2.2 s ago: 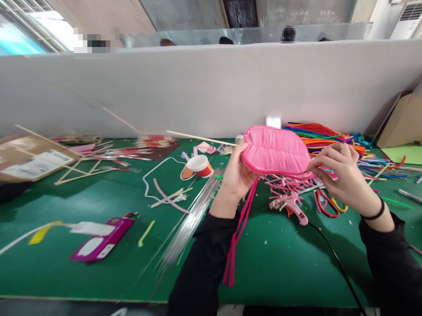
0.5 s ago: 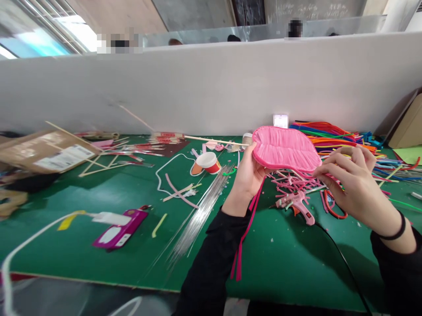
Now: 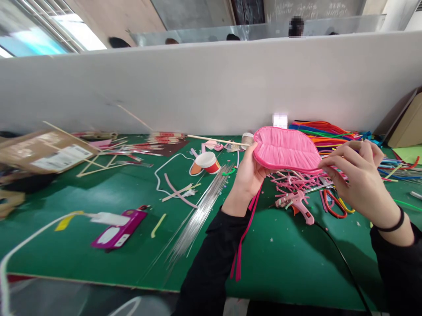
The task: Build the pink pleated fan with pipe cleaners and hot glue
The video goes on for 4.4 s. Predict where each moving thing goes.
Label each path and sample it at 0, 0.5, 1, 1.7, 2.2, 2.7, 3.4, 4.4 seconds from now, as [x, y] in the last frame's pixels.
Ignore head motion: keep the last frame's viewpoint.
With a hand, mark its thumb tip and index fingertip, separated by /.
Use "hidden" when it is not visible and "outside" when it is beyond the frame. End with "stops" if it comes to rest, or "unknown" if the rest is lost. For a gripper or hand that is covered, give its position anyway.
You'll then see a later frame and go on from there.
pink pleated fan on a wooden stick: [287, 149] [289, 148] [287, 151] [287, 151] [285, 150] [286, 150] [286, 149] [300, 147]
left hand: [258, 142]/[267, 142] [260, 145]/[269, 144] [262, 144]/[274, 146] [262, 145]/[274, 144] [258, 143]/[272, 145] [257, 143]/[272, 144] [257, 142]/[269, 143] [290, 157]/[279, 145]
right hand: [325, 166]/[319, 168] [325, 166]/[318, 168] [323, 167]/[316, 170] [319, 170]/[314, 173] [317, 171]/[312, 176] [316, 172]/[311, 176] [318, 171]/[309, 175] [320, 169]/[313, 172]

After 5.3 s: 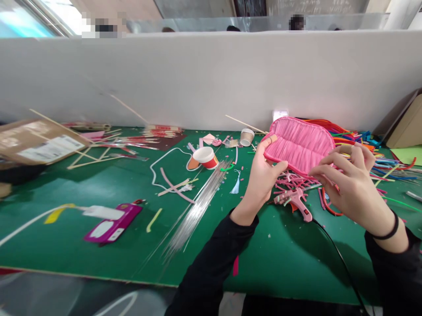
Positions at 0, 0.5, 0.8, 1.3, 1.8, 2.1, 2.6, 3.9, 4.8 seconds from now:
pink pleated fan on a wooden stick: [300, 146] [298, 146] [297, 146] [288, 141] [290, 144] [291, 144] [291, 145] [276, 112] [282, 114]
right hand: [318, 172]/[311, 177] [318, 171]/[312, 176] [319, 172]/[311, 174] [328, 165]/[320, 167] [328, 164]/[319, 168] [330, 164]/[318, 168] [330, 164]/[318, 170] [336, 161]/[331, 164] [332, 160]/[332, 163]

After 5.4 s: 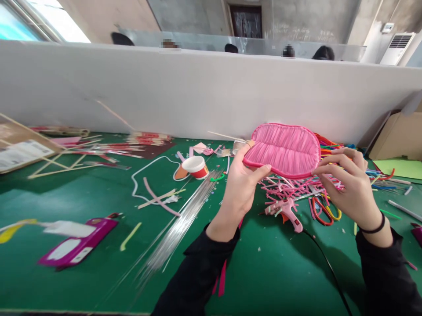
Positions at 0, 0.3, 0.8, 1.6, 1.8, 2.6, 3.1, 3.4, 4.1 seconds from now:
pink pleated fan on a wooden stick: [284, 149] [285, 152] [287, 155] [270, 130] [270, 132] [279, 135] stops
left hand: [275, 165]/[256, 141] [278, 166]/[261, 144] [279, 168]/[264, 144] [274, 165]/[235, 133] [278, 170]/[235, 139] [287, 169]/[247, 135] [287, 171]/[245, 137] stops
right hand: [321, 172]/[313, 174] [304, 182]/[299, 177] [301, 182]/[297, 183] [310, 171]/[315, 176] [301, 175]/[300, 181] [300, 175]/[299, 186] [297, 176]/[298, 189] [297, 177]/[298, 189] [314, 172]/[319, 181]

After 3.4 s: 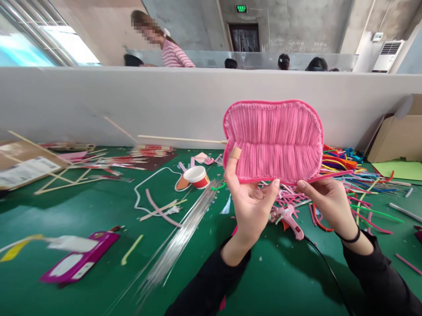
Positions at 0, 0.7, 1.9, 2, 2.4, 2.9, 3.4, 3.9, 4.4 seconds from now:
pink pleated fan on a wooden stick: [274, 143] [273, 142] [274, 133] [275, 127] [277, 129] [278, 127] [278, 131] [277, 133] [236, 166]
left hand: [283, 179]/[242, 147] [283, 180]/[241, 147] [279, 177]/[208, 153] [274, 174]/[225, 151] [279, 172]/[273, 178] [281, 174]/[274, 181] [290, 179]/[279, 178] [291, 180]/[280, 176] [288, 183]/[281, 178]
right hand: [294, 183]/[297, 195] [311, 178]/[317, 186] [304, 178]/[302, 185] [299, 180]/[296, 184] [296, 182]/[290, 187] [296, 181]/[292, 188] [293, 181]/[290, 188] [291, 186]/[290, 187] [287, 196]/[291, 197]

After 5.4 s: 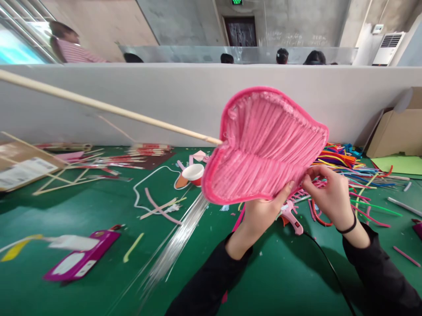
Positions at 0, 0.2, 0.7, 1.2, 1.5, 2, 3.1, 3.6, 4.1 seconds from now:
pink pleated fan on a wooden stick: [264, 149] [265, 150] [248, 141] [252, 142] [256, 142] [238, 140] [242, 172] [250, 175] [249, 175]
pink hot glue gun: [289, 212] [289, 212] [289, 212] [289, 212] [289, 212] [289, 212] [324, 192] [319, 197] [317, 197]
left hand: [294, 183]/[291, 181] [295, 184]/[291, 181] [285, 176]/[273, 170] [286, 177]/[273, 168] [288, 179]/[273, 173] [270, 170]/[262, 166] [262, 196]/[254, 179] [266, 199]/[257, 181] [267, 200]/[258, 182]
right hand: [306, 177]/[305, 179] [307, 177]/[306, 180] [306, 172]/[304, 173] [305, 175]/[303, 177] [306, 176]/[303, 178] [316, 189]/[316, 187] [313, 194]/[327, 206] [313, 202]/[324, 217] [311, 202]/[323, 217]

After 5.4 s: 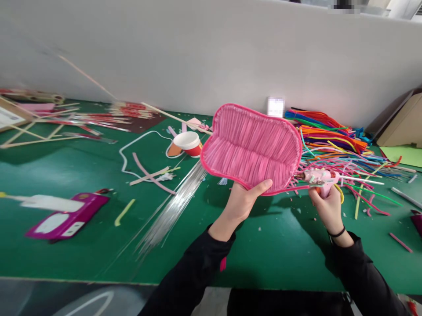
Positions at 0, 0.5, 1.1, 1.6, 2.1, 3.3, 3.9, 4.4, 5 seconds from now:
pink hot glue gun: [322, 178] [322, 178] [323, 179] [325, 179] [325, 179] [326, 181] [325, 181] [327, 181] [332, 180]
right hand: [310, 188]/[318, 195] [310, 188]/[319, 194] [312, 187]/[323, 196] [313, 186]/[324, 198] [313, 187]/[324, 199] [314, 187]/[324, 199] [313, 188]/[323, 199] [315, 189]/[324, 198] [319, 186]/[328, 201]

